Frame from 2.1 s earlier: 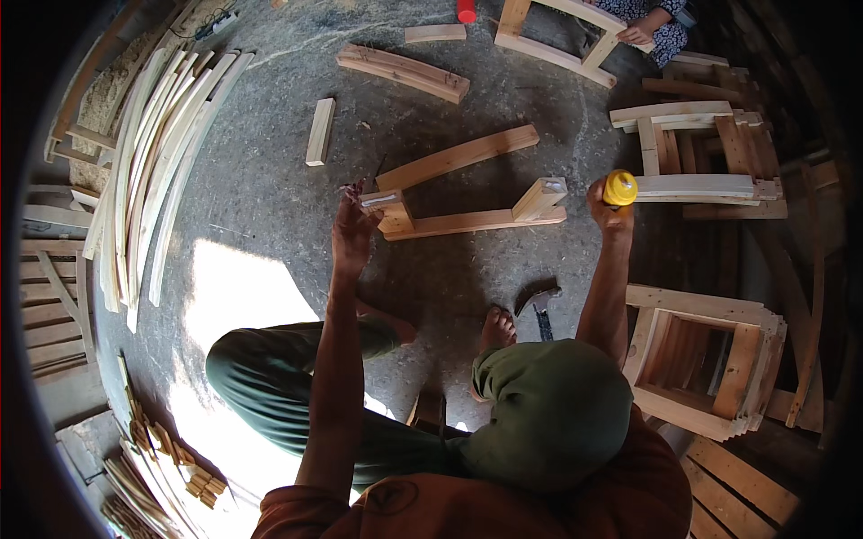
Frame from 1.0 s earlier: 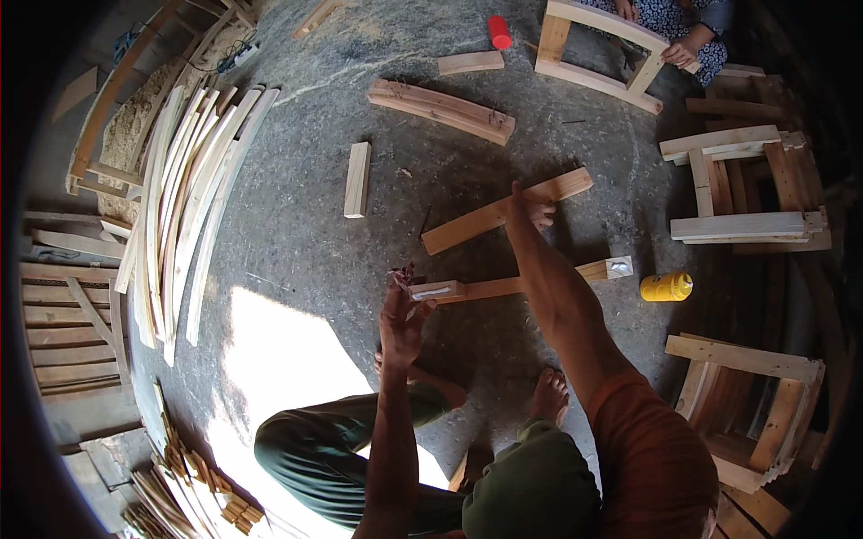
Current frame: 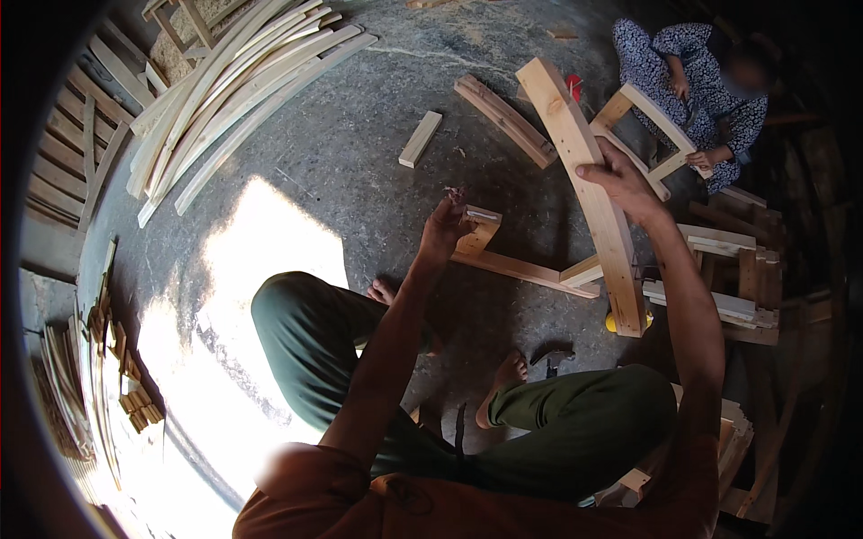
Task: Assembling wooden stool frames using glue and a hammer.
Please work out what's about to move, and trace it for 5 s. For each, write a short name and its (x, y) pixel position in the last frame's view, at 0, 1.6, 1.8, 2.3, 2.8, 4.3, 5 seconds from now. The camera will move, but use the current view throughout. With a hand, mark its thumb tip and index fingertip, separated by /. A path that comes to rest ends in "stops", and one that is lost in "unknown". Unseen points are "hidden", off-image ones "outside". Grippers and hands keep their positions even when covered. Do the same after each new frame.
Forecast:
long curved wooden rail with nails: (591, 189) (684, 274) (697, 302) (695, 328) (705, 315) (688, 262) (665, 279)
wooden frame base with two uprights: (523, 269) (512, 269) (501, 264) (520, 272) (517, 220) (519, 293) (516, 295)
left hand: (471, 224)/(463, 194) (568, 306)/(576, 262) (558, 287)/(565, 262) (550, 287)/(572, 274) (546, 171)/(539, 148) (497, 249)/(473, 223) (501, 265)/(479, 239)
right hand: (579, 171)/(578, 144) (671, 287)/(681, 263) (682, 319)/(692, 297) (679, 339)/(690, 320) (691, 324)/(704, 304) (705, 240)/(697, 225) (706, 259)/(700, 256)

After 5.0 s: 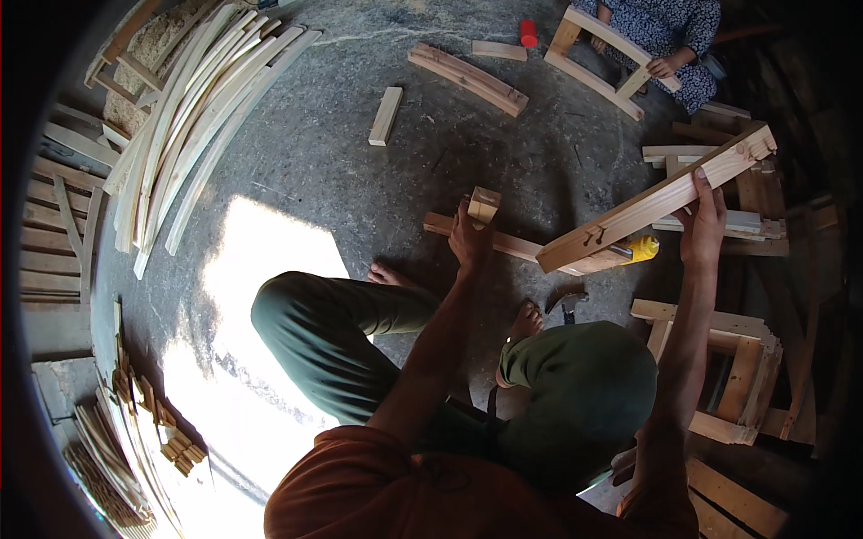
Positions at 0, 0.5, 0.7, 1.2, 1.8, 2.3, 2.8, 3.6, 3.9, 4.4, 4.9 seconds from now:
long curved wooden rail with nails: (661, 199) (542, 202) (535, 201) (534, 203) (533, 202) (530, 200) (538, 204) (532, 198) (534, 199) (556, 209) (550, 205)
wooden frame base with two uprights: (515, 247) (501, 238) (499, 237) (496, 236) (494, 235) (543, 249) (550, 250) (554, 256) (555, 256) (562, 258) (562, 261)
left hand: (493, 220)/(465, 199) (479, 214)/(451, 194) (479, 215)/(452, 194) (478, 215)/(454, 196) (480, 216)/(454, 196) (504, 246)/(478, 223) (549, 237)/(541, 219) (564, 228)/(568, 209) (565, 224)/(567, 203) (563, 264)/(564, 242) (587, 242)/(618, 190)
right hand: (698, 172)/(692, 170) (586, 199)/(575, 205) (577, 197)/(563, 207) (569, 198)/(558, 207) (565, 199)/(556, 208) (564, 198)/(555, 209) (570, 208)/(561, 210) (632, 259)/(637, 244) (619, 247)/(627, 222) (623, 240)/(624, 220) (627, 239)/(627, 219)

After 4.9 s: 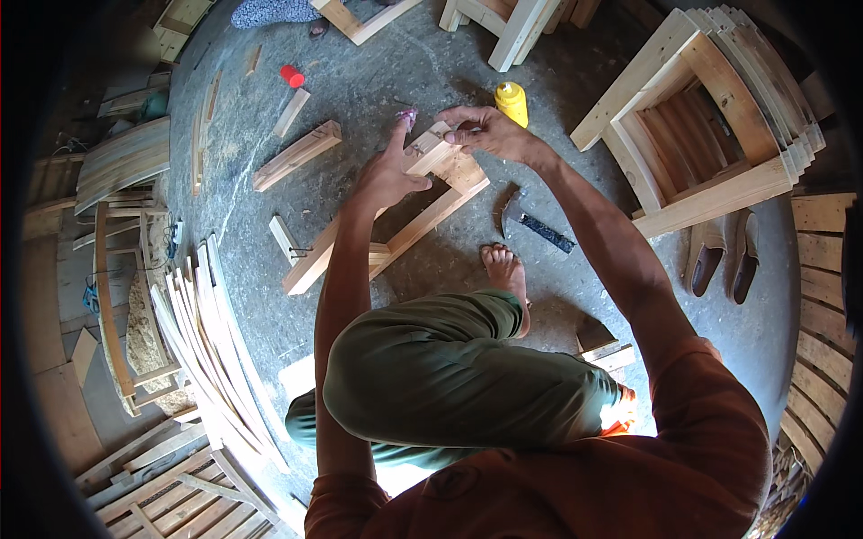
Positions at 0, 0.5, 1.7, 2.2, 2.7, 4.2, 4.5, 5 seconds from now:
claw hammer with dark handle: (533, 224) (533, 224) (542, 194) (487, 117) (461, 115) (456, 122) (464, 126) (480, 106)
left hand: (427, 183)/(400, 118) (428, 175)/(414, 119) (437, 176)/(428, 132) (437, 174)/(432, 133) (438, 173)/(435, 136) (442, 174)/(444, 139) (441, 172)/(439, 140) (441, 174)/(435, 133)
right hand: (445, 140)/(435, 123) (450, 141)/(439, 125) (529, 201)/(538, 194) (492, 138)/(505, 122) (477, 137)/(489, 117) (472, 139)/(485, 112) (478, 139)/(489, 114) (489, 130)/(505, 112)

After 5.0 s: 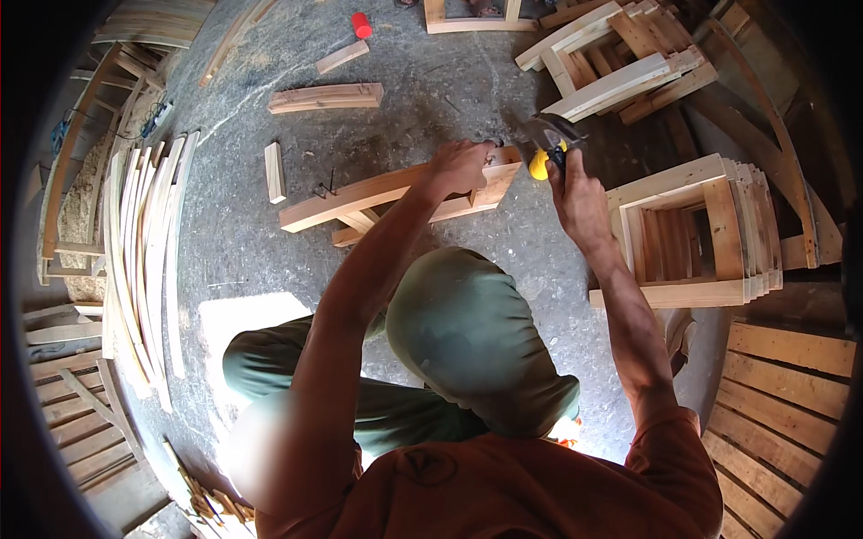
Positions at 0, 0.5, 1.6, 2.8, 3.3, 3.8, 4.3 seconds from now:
long curved wooden rail with nails: (395, 186) (392, 178) (391, 183) (388, 175) (396, 186) (408, 227) (409, 256)
wooden frame base with two uprights: (449, 209) (429, 212) (418, 213) (394, 223) (409, 217) (392, 211) (397, 208)
claw hammer with dark handle: (557, 148) (540, 150) (558, 114) (516, 146) (535, 201) (507, 242) (401, 173)
left hand: (479, 182)/(490, 146) (443, 185)/(456, 141) (443, 180)/(448, 144) (302, 218)/(291, 211) (366, 213)/(355, 194) (368, 243)/(357, 221) (366, 261)/(352, 239)
right hand: (550, 168)/(565, 162) (537, 171)/(552, 163) (551, 143)/(568, 136) (525, 157)/(542, 149) (544, 204)/(551, 214) (531, 269)/(544, 258) (480, 224)/(467, 229)

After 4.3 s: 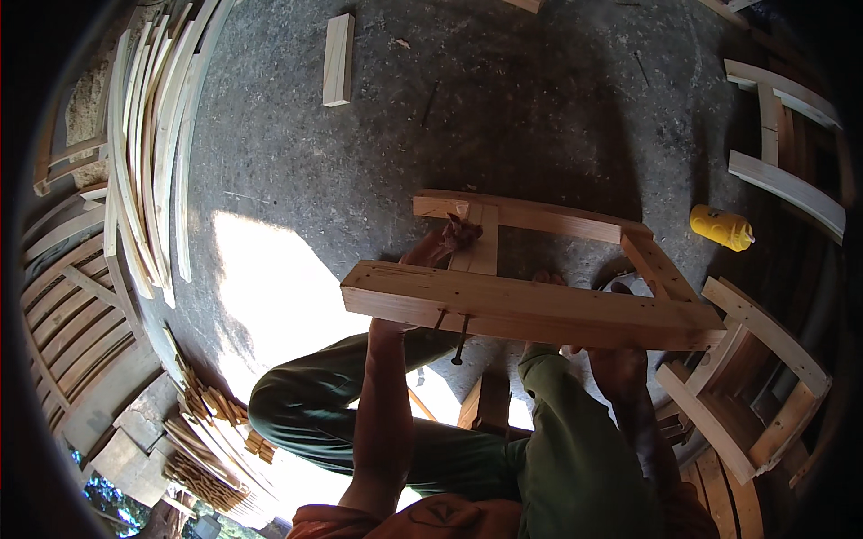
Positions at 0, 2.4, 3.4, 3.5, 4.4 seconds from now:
long curved wooden rail with nails: (533, 310) (565, 105) (458, 38) (456, 39) (435, 86)
wooden frame base with two uprights: (539, 218) (531, 212) (518, 209) (517, 207) (531, 230)
claw hammer with dark handle: (618, 279) (618, 279) (618, 279) (618, 279) (603, 309)
left hand: (468, 287)/(453, 236) (462, 118)/(490, 35) (447, 44)/(449, 17) (450, 42)/(449, 17) (440, 98)/(431, 63)
right hand: (640, 321)/(613, 292) (477, 177)/(488, 131) (541, 290)/(543, 275) (543, 287)/(545, 272) (609, 262)/(594, 258)

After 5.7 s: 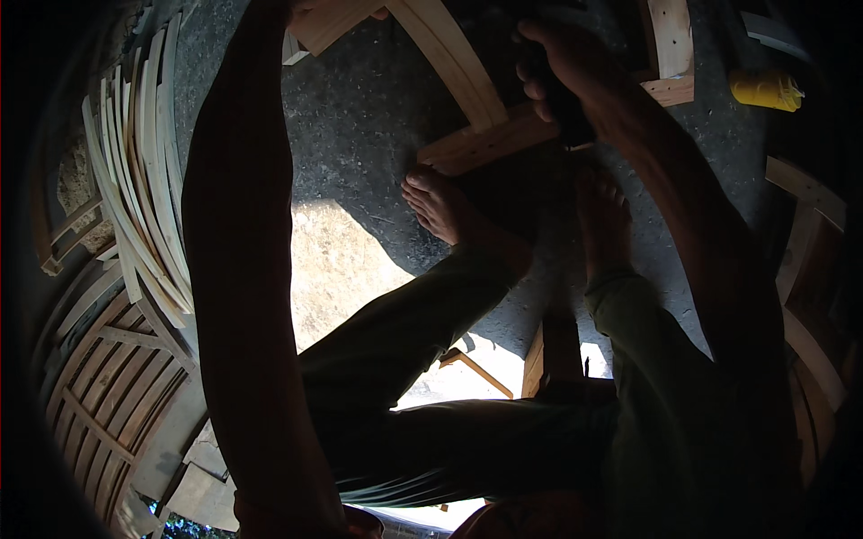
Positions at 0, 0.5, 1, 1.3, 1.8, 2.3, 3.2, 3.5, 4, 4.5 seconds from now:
long curved wooden rail with nails: (337, 20) (339, 17) outside (594, 49) (640, 203) (619, 187) (606, 139) (614, 136) (615, 136) (587, 99)
wooden frame base with two uprights: (523, 129) (525, 129) (559, 127) (593, 138) (580, 104) (557, 86) (602, 182) (612, 183) (592, 183) (584, 170)
claw hammer with dark handle: (550, 78) (558, 84) (695, 94) (774, 126) (778, 188) (776, 195) (802, 234) hidden (642, 93) (637, 49)
left hand: outside outside (411, 44)/outside (451, 146)/(422, 64) (503, 248)/(483, 134) (479, 218)/(457, 112) (506, 203)/(445, 45) (505, 194)/(443, 35) (513, 201)/(456, 45) (460, 176)/(443, 65)
right hand: (519, 28)/(513, 48) (536, 24)/(527, 38) (695, 86)/(673, 82) (783, 166)/(762, 135) (791, 215)/(760, 176) (772, 238)/(757, 184) (756, 360)/(825, 263) unknown

